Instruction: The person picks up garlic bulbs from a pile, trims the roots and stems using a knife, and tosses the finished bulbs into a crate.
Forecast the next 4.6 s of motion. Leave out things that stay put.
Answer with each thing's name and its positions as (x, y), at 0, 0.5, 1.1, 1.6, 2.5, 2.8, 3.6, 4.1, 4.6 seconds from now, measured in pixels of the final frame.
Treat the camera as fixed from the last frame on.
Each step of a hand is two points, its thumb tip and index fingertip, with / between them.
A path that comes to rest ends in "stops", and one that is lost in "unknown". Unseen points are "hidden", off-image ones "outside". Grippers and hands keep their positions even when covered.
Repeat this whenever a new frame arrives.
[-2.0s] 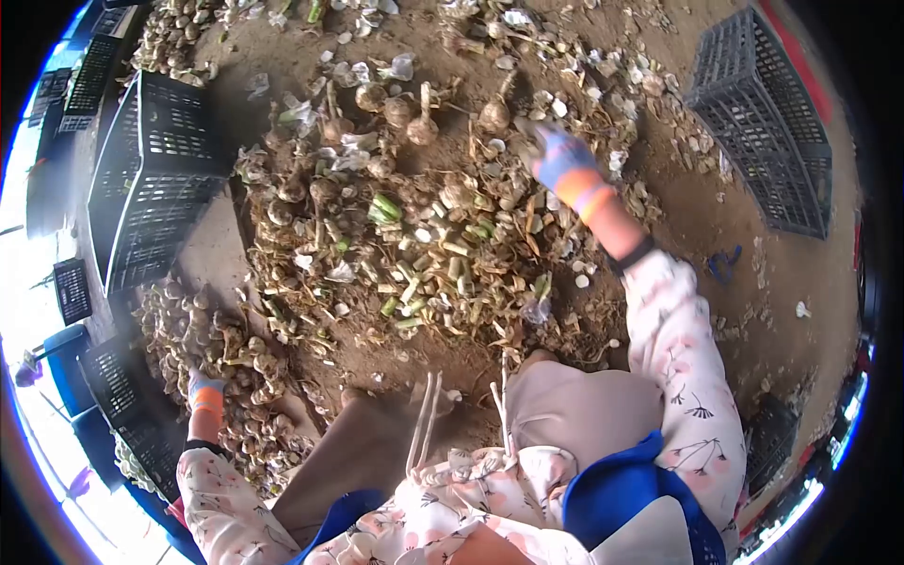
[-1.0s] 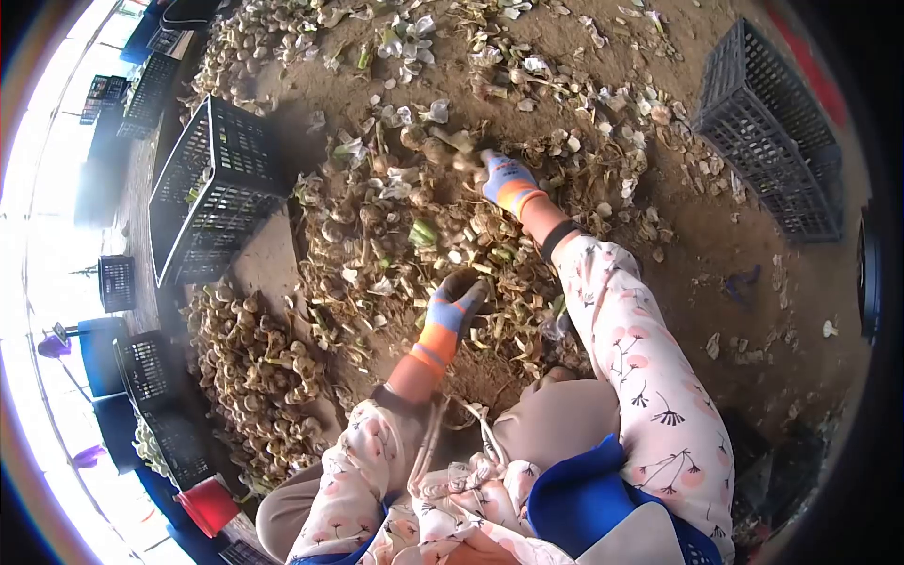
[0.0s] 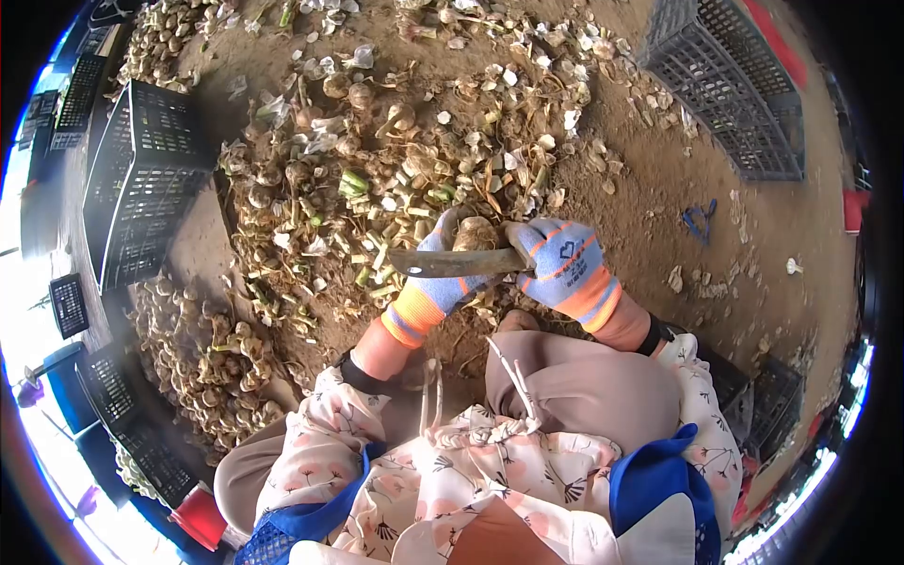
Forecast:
long-bladed knife: (463, 261) (501, 225) (469, 233) (536, 97) (699, 158) (787, 376) (409, 221) (407, 231) (368, 244)
garlic bulb: (476, 236) (476, 257) hidden hidden hidden hidden hidden hidden hidden
garlic bulb: (335, 86) (335, 86) (335, 86) (335, 86) (335, 86) (336, 82) (349, 224) (350, 243) hidden
small garlic bulb: hidden hidden hidden hidden (677, 160) (765, 361) hidden hidden hidden
left hand: (500, 270)/(483, 218) (507, 281)/(486, 236) (474, 288)/(505, 259) (244, 308)/(228, 285) (289, 145)/(301, 128) (310, 118)/(323, 91) (361, 229)/(381, 200) (392, 276)/(382, 228) (383, 292)/(400, 264)
right hand: (518, 273)/(520, 244) (550, 242)/(553, 223) (516, 238)/(512, 221) (532, 112)/(542, 100) (670, 199)/(669, 186) (741, 388)/(743, 382) (458, 245)/(456, 216) (437, 224)/(433, 203) (416, 236)/(412, 218)

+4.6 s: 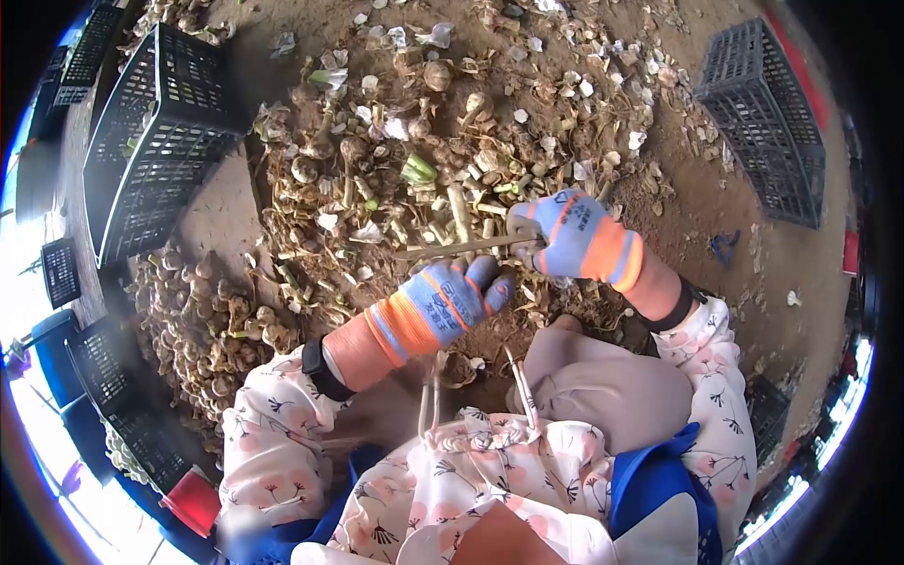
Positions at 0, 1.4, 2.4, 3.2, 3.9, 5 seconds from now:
long-bladed knife: (469, 246) (513, 261) (521, 281) (514, 262) (612, 267) (510, 255)
garlic bulb: (477, 105) (492, 231) (518, 254) hidden hidden hidden
left hand: (476, 297)/(502, 271) (511, 256)/(495, 201) (550, 292)/(549, 269) (525, 297)/(539, 279) (433, 50)/(430, 37) (543, 264)/(512, 204)
right hand: (526, 245)/(519, 224) (573, 271)/(555, 220) (575, 286)/(584, 261) (570, 267)/(561, 243) (614, 294)/(617, 288) (568, 269)/(573, 238)

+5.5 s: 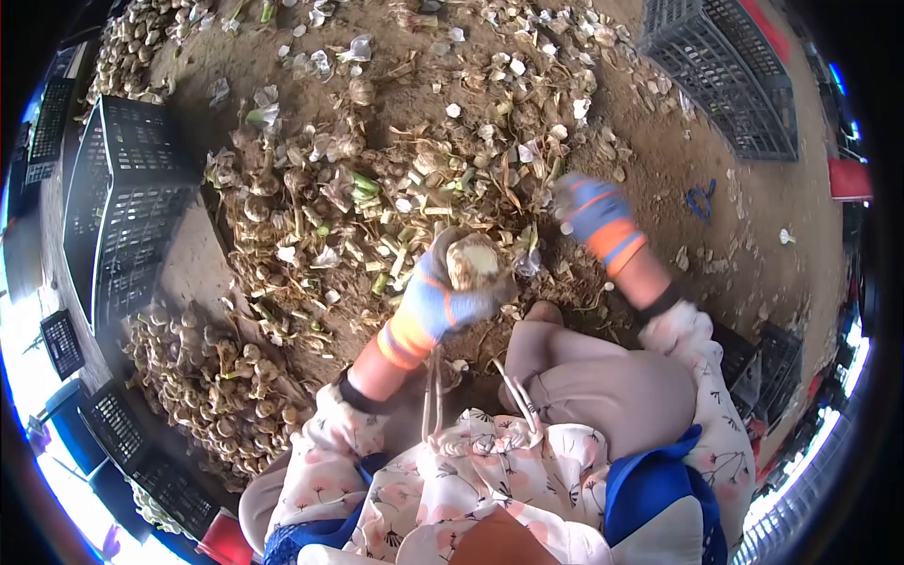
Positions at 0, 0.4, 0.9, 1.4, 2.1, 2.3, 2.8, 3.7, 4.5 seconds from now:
long-bladed knife: (554, 191) (496, 223) (537, 236) (363, 72) (519, 198) (479, 274) (607, 190) (533, 224) (519, 191)
garlic bulb: (362, 92) (362, 92) (362, 92) (362, 92) (473, 223) (487, 234) (488, 261) (247, 354) hidden
garlic bulb: (297, 179) (297, 179) (297, 179) (297, 179) (297, 179) (297, 179) (297, 179) (297, 179) (319, 213)
left hand: (503, 285)/(483, 230) (493, 290)/(502, 249) (447, 303)/(469, 284) (230, 410)/(201, 395) (492, 249)/(459, 188) (512, 259)/(480, 205) (528, 294)/(495, 232) (263, 392)/(256, 366) (324, 225)/(320, 197)
right hand: (563, 212)/(565, 197) (552, 230)/(543, 217) (548, 251)/(547, 241) (386, 89)/(387, 64) (525, 229)/(516, 192) (548, 270)/(537, 234) (604, 203)/(603, 186) (553, 254)/(555, 253) (527, 238)/(517, 223)

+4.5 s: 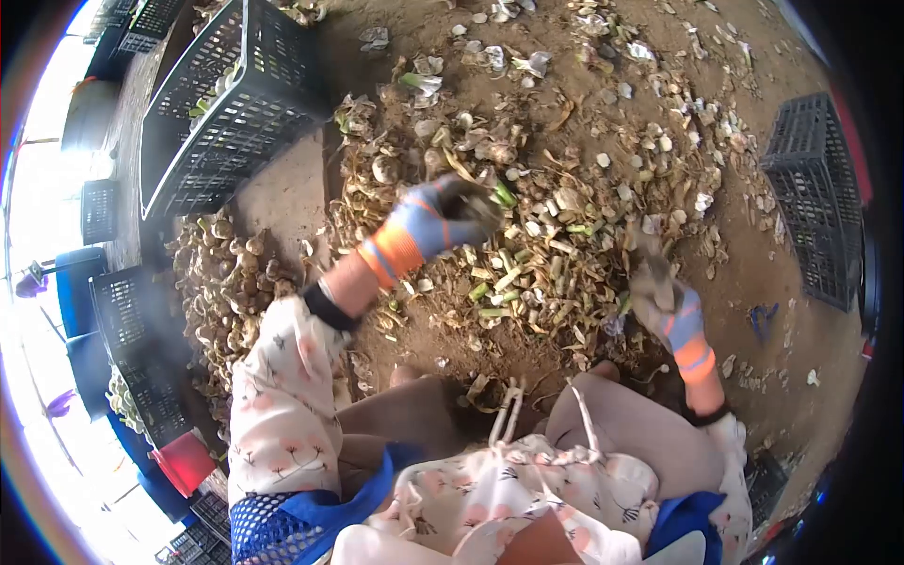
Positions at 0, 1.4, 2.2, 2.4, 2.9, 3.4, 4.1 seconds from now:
long-bladed knife: (651, 263) (623, 292) (620, 301) (618, 312) (637, 296) (557, 326) (699, 258)
garlic bulb: (469, 206) (596, 336) hidden hidden hidden hidden hidden
garlic bulb: (386, 169) (386, 169) (386, 169) (386, 169) (421, 188) (571, 296) (591, 328)
left hand: (484, 223)/(484, 193) (597, 353)/(625, 313) (265, 353)/(257, 334) (352, 204)/(341, 180) (445, 214)/(422, 158) (591, 323)/(577, 269) (606, 359)/(610, 299)
right hand: (645, 306)/(638, 289) (658, 321)/(655, 305) (631, 334)/(633, 325) (622, 341)/(628, 333) (629, 315)/(633, 300) (610, 343)/(622, 318) (691, 301)/(693, 293)

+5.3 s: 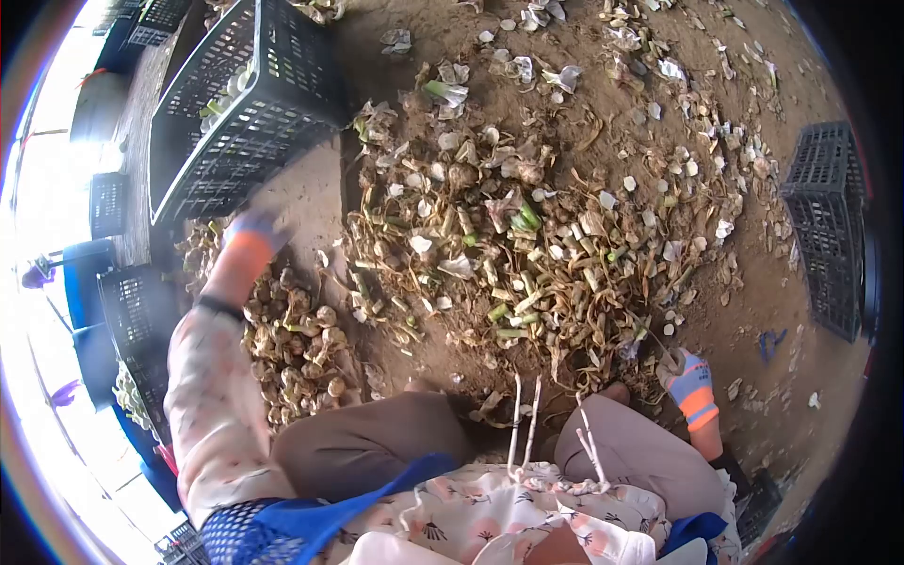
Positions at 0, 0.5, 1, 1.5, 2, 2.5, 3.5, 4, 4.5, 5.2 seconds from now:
long-bladed knife: (660, 347) (666, 343) (589, 330) (697, 313) (614, 331) (640, 343) (623, 299) (683, 331) (689, 317) (770, 445)
garlic bulb: (460, 175) (455, 142) (589, 293) (613, 354) hidden hidden hidden hidden hidden hidden
garlic bulb: hidden hidden hidden hidden hidden hidden (564, 299) (556, 251) (547, 214) (756, 442)
left hand: (283, 241)/(269, 224) (457, 153)/(460, 118) (617, 345)/(619, 294) (654, 406)/(648, 359) (617, 377)/(655, 372) (325, 374)/(327, 351) (589, 329)/(576, 265) (577, 204)/(554, 161) (578, 223)/(569, 211) (681, 370)/(686, 363)
right hand: (659, 369)/(667, 363) (660, 378)/(666, 370) (642, 349)/(653, 321) (694, 337)/(702, 322) (655, 349)/(657, 338) (640, 374)/(642, 363) (651, 331)/(651, 316) (672, 367)/(673, 359) (669, 358)/(666, 346) (749, 454)/(764, 445)

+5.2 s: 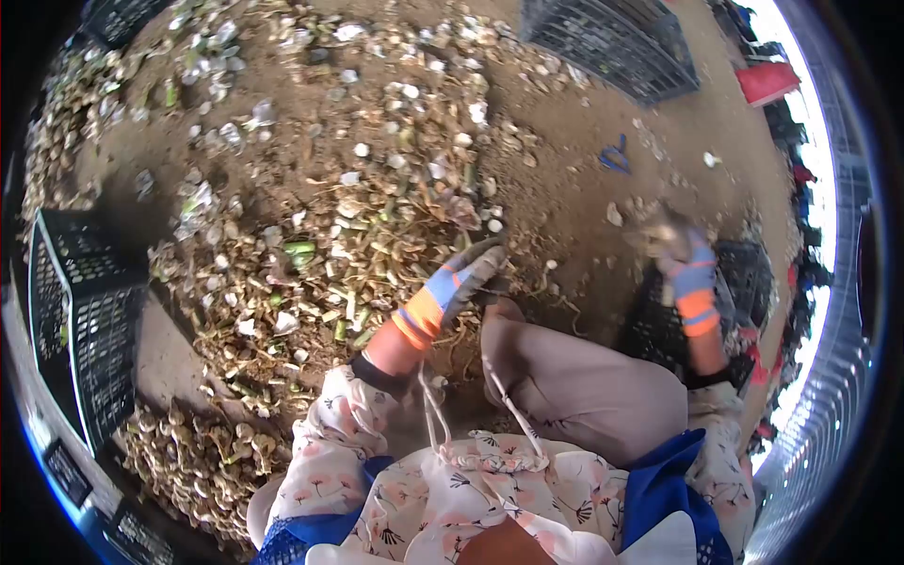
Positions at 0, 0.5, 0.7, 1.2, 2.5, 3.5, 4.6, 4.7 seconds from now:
long-bladed knife: (672, 226) (744, 307) (657, 295) hidden (448, 82) (397, 98) (513, 174) (515, 162)
small garlic bulb: hidden hidden hidden hidden hidden hidden (390, 155) (391, 178)
blue strap: (614, 157) (614, 157) (614, 157) (614, 157) (373, 124) (367, 134) stops
left hand: (486, 254)/(500, 242) (449, 232)/(462, 234) (372, 203)/(383, 201) (172, 395)/(183, 401) (228, 434)/(233, 432) (239, 371)/(242, 360) (410, 164)/(389, 138) (409, 187)/(386, 154)
right hand: (657, 251)/(668, 232) (727, 316)/(741, 302) (653, 269)/(643, 269) (633, 259)/(633, 256) (472, 95)/(461, 77) (420, 134)/(421, 110) (529, 223)/(523, 202) (528, 209)/(523, 204)

